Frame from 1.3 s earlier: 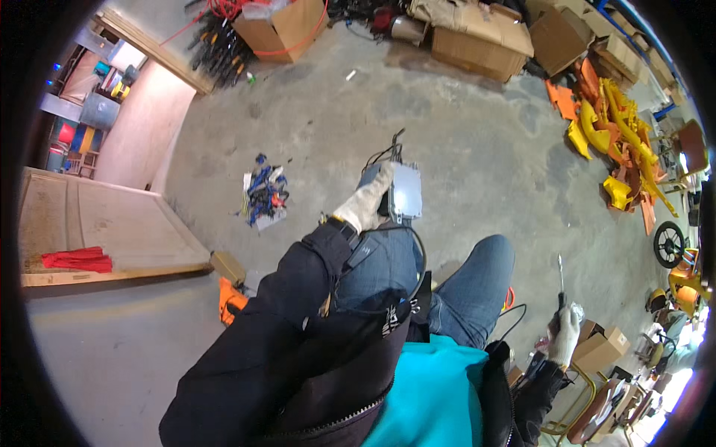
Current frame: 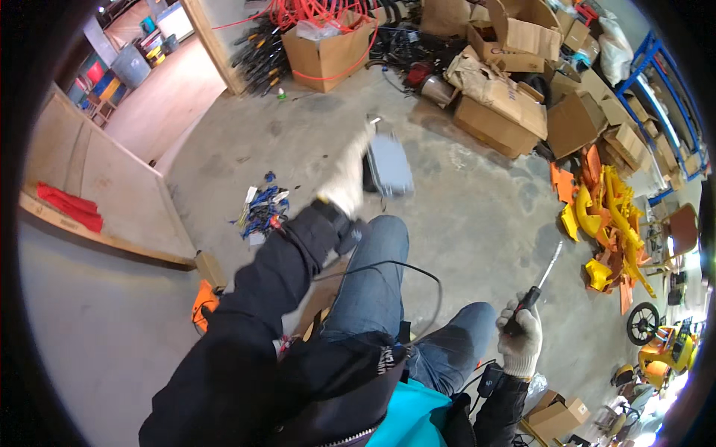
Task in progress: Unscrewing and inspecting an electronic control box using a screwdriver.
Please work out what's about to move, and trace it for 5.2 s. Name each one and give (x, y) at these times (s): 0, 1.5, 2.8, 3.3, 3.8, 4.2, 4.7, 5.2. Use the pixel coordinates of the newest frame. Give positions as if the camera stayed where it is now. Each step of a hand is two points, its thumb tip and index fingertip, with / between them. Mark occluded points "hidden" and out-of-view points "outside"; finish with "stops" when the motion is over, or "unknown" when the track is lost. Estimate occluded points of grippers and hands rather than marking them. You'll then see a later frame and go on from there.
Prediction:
gray control box with black cable: (388, 165) (403, 237) (407, 274) (406, 275) (406, 277) (406, 281) (408, 285) (408, 288)
black and red screwdriver: (533, 295) (398, 323) (461, 290) (450, 291) (463, 296) (464, 303) (467, 309) (467, 314)
left hand: (366, 124)/(385, 140) (388, 201)/(401, 211) (417, 243)/(420, 250) (415, 247)/(420, 257) (411, 241)/(420, 255) (414, 251)/(421, 260) (420, 260)/(427, 260) (425, 273)/(429, 267)
right hand: (523, 312)/(522, 293) (396, 337)/(395, 323) (465, 302)/(460, 293) (456, 302)/(451, 294) (477, 310)/(474, 301) (479, 316)/(476, 307) (484, 322)/(481, 314) (493, 319)/(479, 321)

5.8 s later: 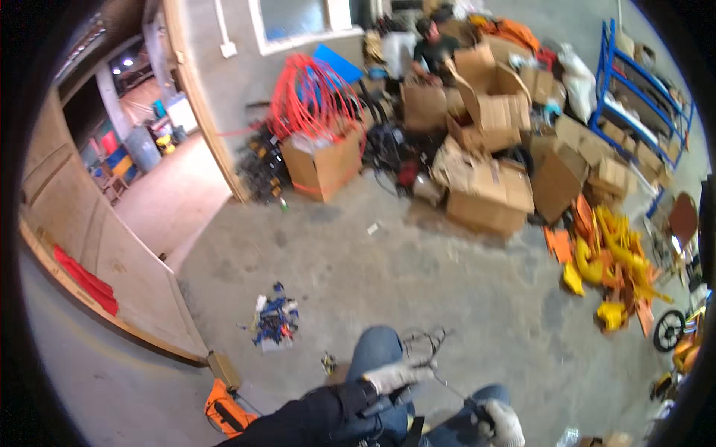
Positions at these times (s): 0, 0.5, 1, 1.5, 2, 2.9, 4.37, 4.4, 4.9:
right hand: (486, 411)/(478, 412) (493, 401)/(483, 415) (486, 404)/(482, 412) (477, 411)/(479, 400) (489, 407)/(474, 408) (475, 418)/(475, 400) (467, 425)/(476, 404) (468, 425)/(476, 404) (491, 408)/(480, 405)

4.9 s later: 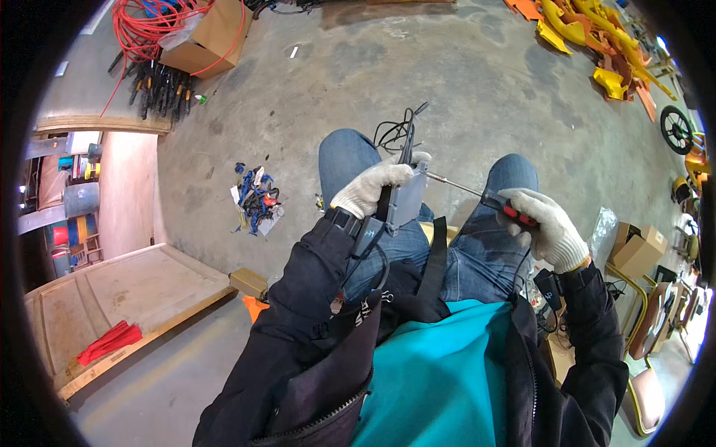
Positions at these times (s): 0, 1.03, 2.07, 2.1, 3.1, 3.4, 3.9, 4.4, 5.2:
gray control box with black cable: (405, 200) (418, 188) (448, 185) (447, 185) (448, 191) stops
black and red screwdriver: (489, 199) (489, 189) (525, 192) (524, 192) (525, 200) (526, 197) (529, 186) stops
left hand: (410, 172)/(426, 160) (417, 157)/(428, 148) (453, 131)/(468, 151) (453, 132)/(468, 153) (464, 148)/(469, 164) (465, 152)/(471, 168) (461, 147)/(467, 167) stops
right hand: (517, 196)/(500, 193) (510, 199)/(501, 189) (545, 199)/(531, 196) (545, 200)/(532, 196) (544, 205)/(531, 209) (540, 208)/(532, 205) (555, 186)/(546, 173) (557, 189)/(551, 188) (549, 197)/(547, 190)

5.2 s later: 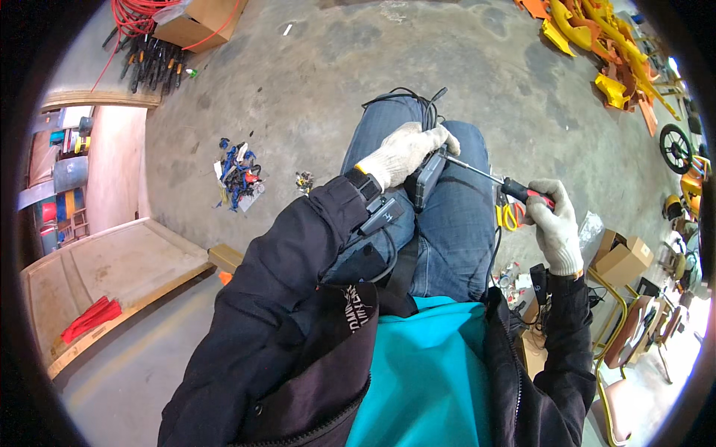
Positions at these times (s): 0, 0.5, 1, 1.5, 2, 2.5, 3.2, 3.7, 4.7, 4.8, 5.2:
right hand: (533, 196)/(531, 189) (518, 204)/(517, 200) (558, 170)/(537, 177) (537, 198)/(533, 187) (539, 183)/(530, 191) (555, 175)/(536, 180) (551, 184)/(535, 191) (527, 194)/(528, 177) (556, 182)/(544, 175) (555, 177)/(547, 167) (549, 174)/(540, 167)

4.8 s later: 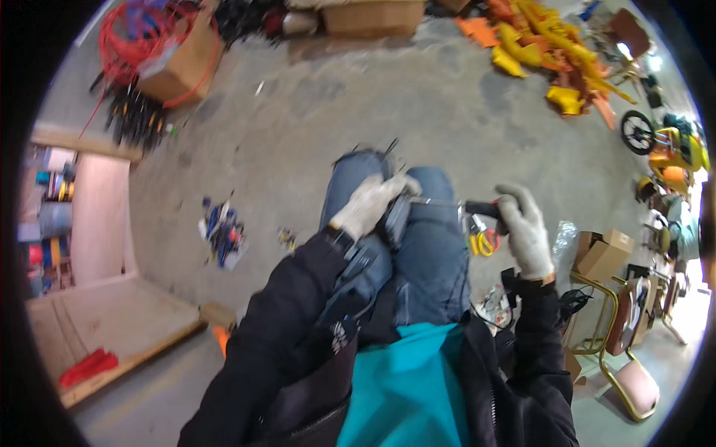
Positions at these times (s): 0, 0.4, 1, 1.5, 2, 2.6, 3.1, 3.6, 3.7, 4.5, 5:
left hand: (408, 191)/(413, 197) (394, 184)/(403, 201) stops
right hand: (505, 199)/(497, 193) (499, 198)/(490, 194) (496, 200)/(487, 201) (501, 197)/(488, 202) (499, 203)/(491, 203) (498, 207)/(495, 192) (498, 206)/(494, 191) (494, 216)/(488, 204) (491, 212)/(485, 210) (501, 209)/(492, 195) (501, 201)/(493, 190)

